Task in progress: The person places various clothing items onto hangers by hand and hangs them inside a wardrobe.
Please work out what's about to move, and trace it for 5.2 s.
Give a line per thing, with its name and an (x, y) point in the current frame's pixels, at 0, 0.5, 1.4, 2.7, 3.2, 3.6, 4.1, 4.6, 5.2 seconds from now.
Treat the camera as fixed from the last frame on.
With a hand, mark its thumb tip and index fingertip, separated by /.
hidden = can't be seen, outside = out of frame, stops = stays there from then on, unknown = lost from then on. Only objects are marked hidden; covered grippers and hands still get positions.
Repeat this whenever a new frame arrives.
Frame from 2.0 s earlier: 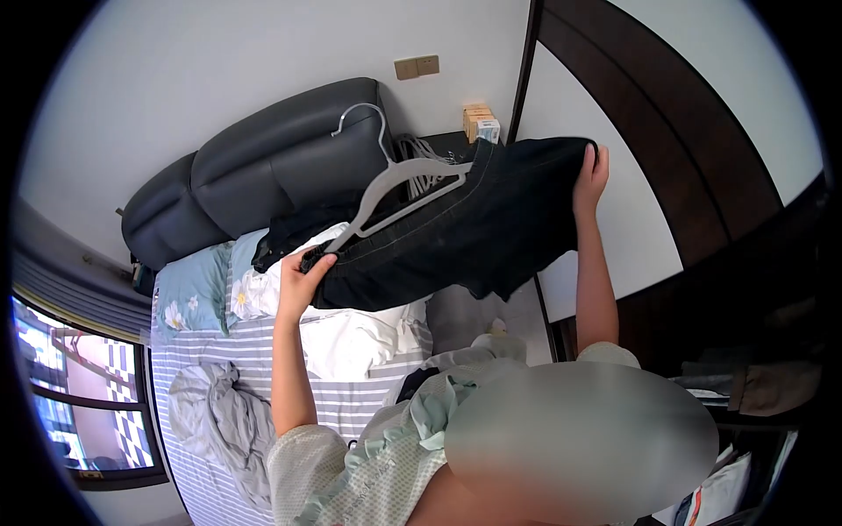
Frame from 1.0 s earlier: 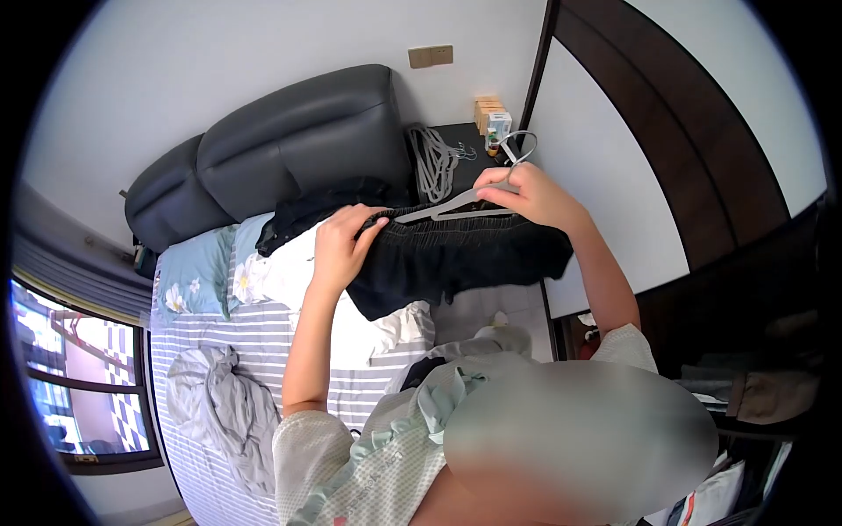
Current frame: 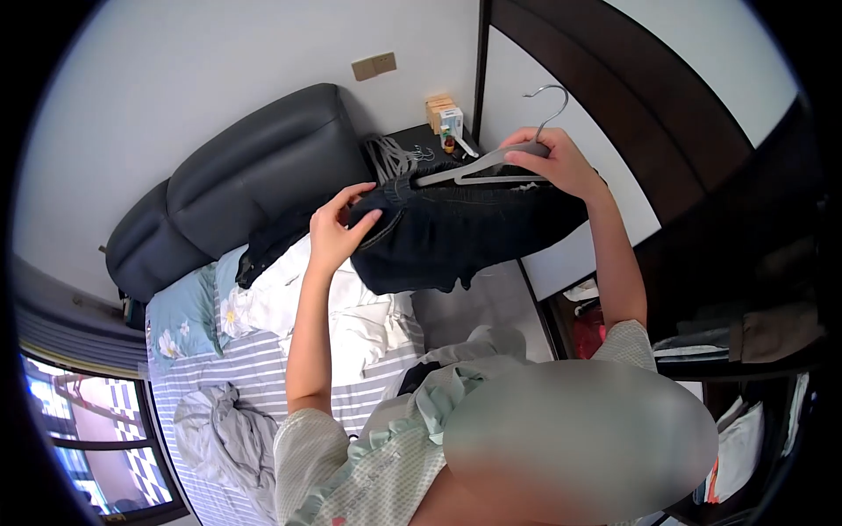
dark elastic-waist denim shorts: (463, 234) (535, 262) (623, 354) (759, 322) (808, 261) hidden hidden hidden hidden
gray clothes hanger: (524, 151) (624, 202) (753, 316) hidden hidden hidden hidden hidden hidden
left hand: (375, 214)/(367, 191) (512, 227)/(506, 212) (674, 266)/(674, 258) (763, 367)/(799, 323) unknown
right hand: (509, 154)/(505, 153) (623, 210)/(618, 195) (742, 393)/(748, 366) unknown

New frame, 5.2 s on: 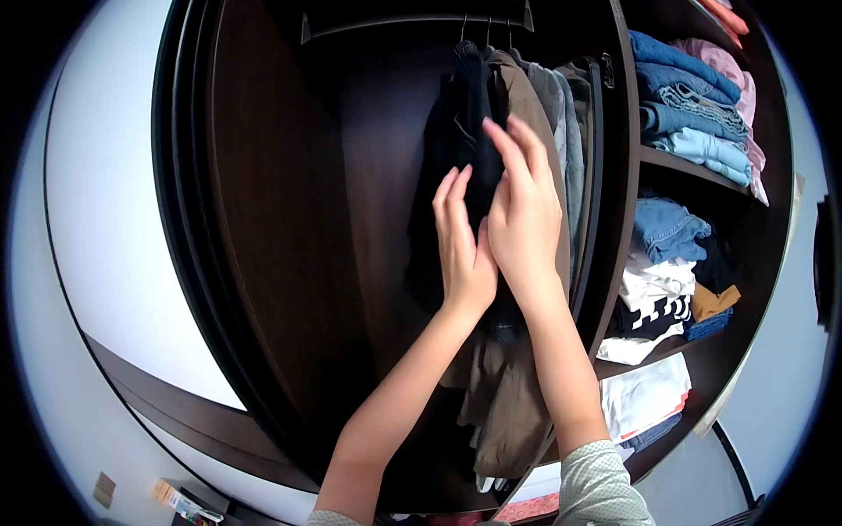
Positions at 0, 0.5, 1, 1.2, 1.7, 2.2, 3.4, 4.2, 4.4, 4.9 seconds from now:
left hand: (490, 215)/(467, 170) (364, 395)/(345, 346) (231, 520)/(220, 500) outside outside outside outside outside outside outside
right hand: (508, 180)/(497, 129) (420, 364)/(414, 330) (259, 511)/(243, 502) (219, 524)/(204, 518) outside outside outside outside outside outside

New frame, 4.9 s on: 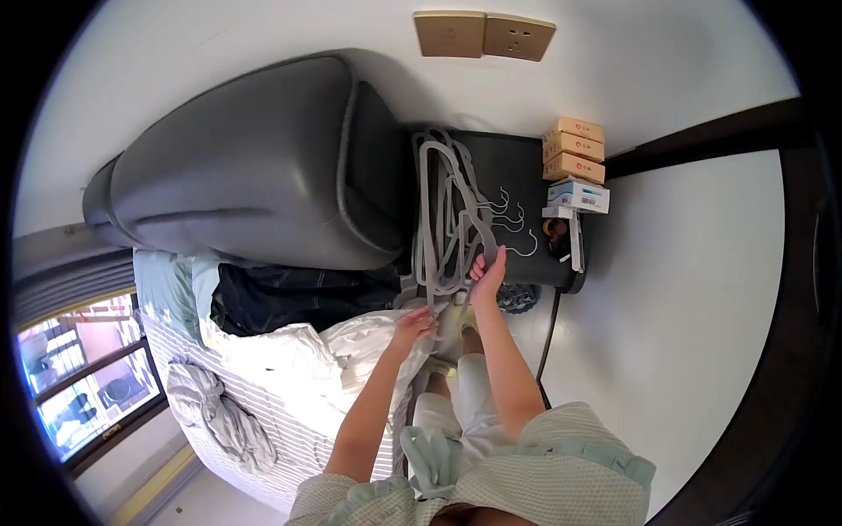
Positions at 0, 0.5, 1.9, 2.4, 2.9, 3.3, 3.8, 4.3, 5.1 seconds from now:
gray clothes hanger: (487, 247) (458, 311) (281, 426) (281, 450) (341, 466) outside outside outside outside
dark button-fly jeans: (303, 296) (303, 296) (258, 330) (262, 367) (297, 397) (386, 456) (468, 499) (491, 490) (461, 496)
left hand: (429, 319)/(431, 308) (405, 341)/(402, 325) (260, 365)/(264, 354) (273, 421)/(260, 399) (333, 507)/(319, 495) (363, 511)/(380, 491) outside/(453, 525) outside outside
right hand: (504, 247)/(487, 249) (487, 309)/(463, 322) (288, 394)/(292, 391) (272, 407)/(274, 398) (321, 415)/(309, 415) (410, 515)/(396, 498) outside (520, 525)/(508, 513) outside

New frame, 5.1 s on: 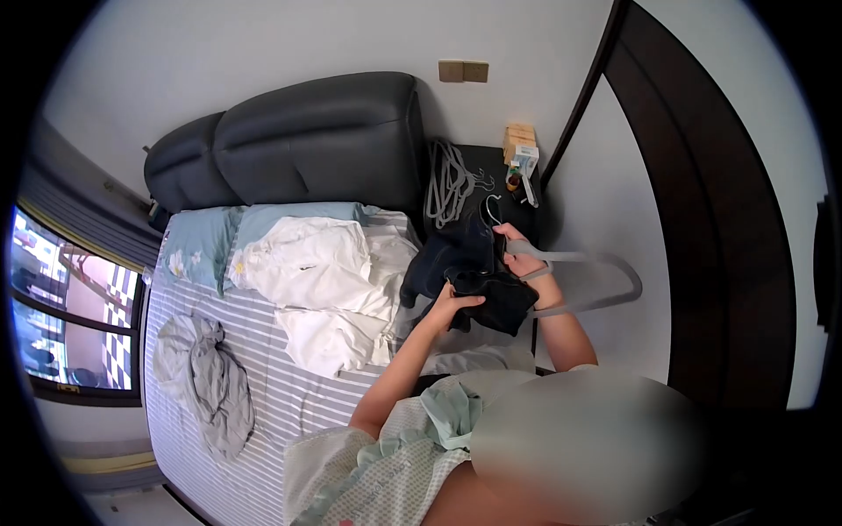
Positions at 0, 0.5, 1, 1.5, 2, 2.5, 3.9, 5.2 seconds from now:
gray clothes hanger: (516, 247) (492, 274) (506, 288) (507, 276) (504, 294) (478, 299) (482, 262) (419, 280)
dark button-fly jeans: (471, 274) (447, 285) (453, 296) (453, 268) (422, 264) (429, 269) (439, 275) (385, 292)
left hand: (481, 295)/(476, 278) (447, 253)/(447, 224) (439, 247)/(437, 244) (443, 224)/(431, 236) (421, 202)/(416, 208) (435, 219)/(424, 216) (440, 253)/(442, 235) (383, 279)/(392, 254)
right hand: (502, 240)/(492, 232) (485, 280)/(471, 262) (499, 286)/(488, 272) (514, 246)/(516, 253) (504, 292)/(496, 287) (471, 291)/(468, 283) (473, 258)/(465, 244) (468, 286)/(470, 283)

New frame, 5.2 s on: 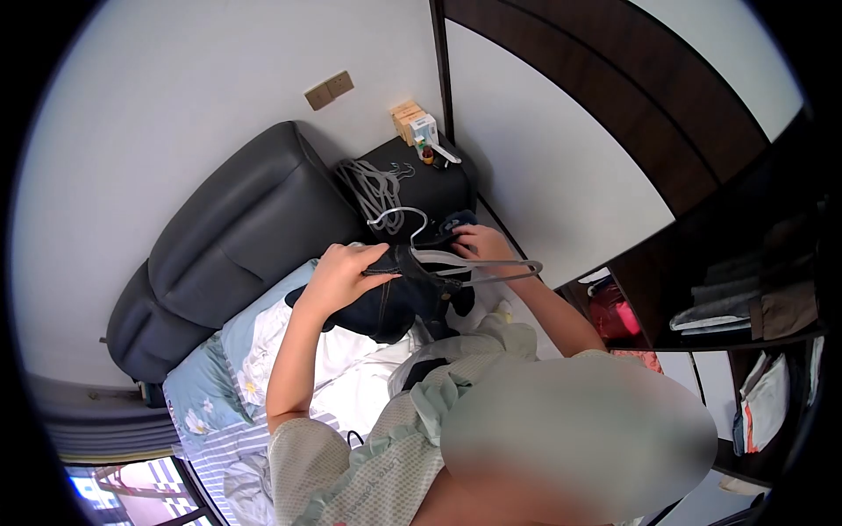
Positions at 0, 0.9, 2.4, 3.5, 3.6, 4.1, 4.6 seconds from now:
gray clothes hanger: (424, 256) (407, 225) (514, 165) (485, 202) (484, 208) (479, 236) (458, 206)
dark button-fly jeans: (397, 296) (413, 267) (437, 234) (446, 263) (442, 263) (442, 273) (451, 275)
left hand: (393, 277)/(386, 251) (381, 250)/(369, 239) (332, 254)/(321, 254) (375, 227)/(374, 220) (373, 224)/(373, 217) (356, 237)/(360, 229) (385, 259)/(370, 256)
right hand: (459, 247)/(458, 244) (511, 215)/(509, 195) (507, 176)/(517, 168) (487, 213)/(505, 203) (488, 216)/(502, 207) (476, 249)/(497, 234) (464, 218)/(478, 209)

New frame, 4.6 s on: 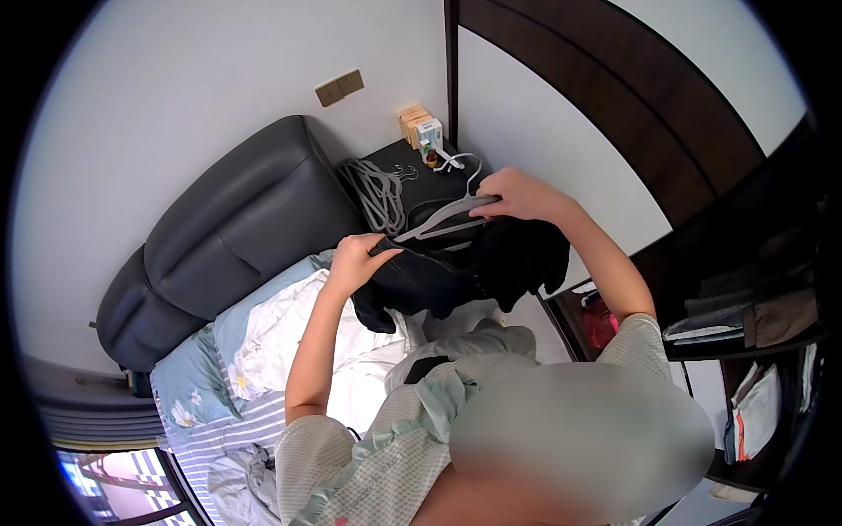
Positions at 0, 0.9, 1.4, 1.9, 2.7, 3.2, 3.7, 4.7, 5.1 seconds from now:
gray clothes hanger: (471, 203) (416, 179) (442, 155) (461, 160) (594, 199) (701, 254) (736, 308) (732, 307) (740, 327)
dark button-fly jeans: (460, 270) (449, 254) (448, 259) (437, 251) (542, 259) (642, 293) (677, 306) (690, 353) (694, 359)
left hand: (395, 251)/(380, 248) (356, 246)/(351, 244) (367, 232)/(355, 234) (387, 222)/(374, 223) (508, 212)/(506, 199) (581, 234)/(591, 190) (611, 216)/(614, 211) (693, 289)/(693, 278) (713, 283)/(719, 272)
right hand: (477, 214)/(490, 207) (567, 173)/(562, 180) (538, 183)/(536, 179) (508, 217)/(489, 207) (589, 201)/(584, 214) (693, 251)/(688, 245) (735, 304)/(729, 301) (744, 362)/(744, 363) (727, 410)/(720, 410)

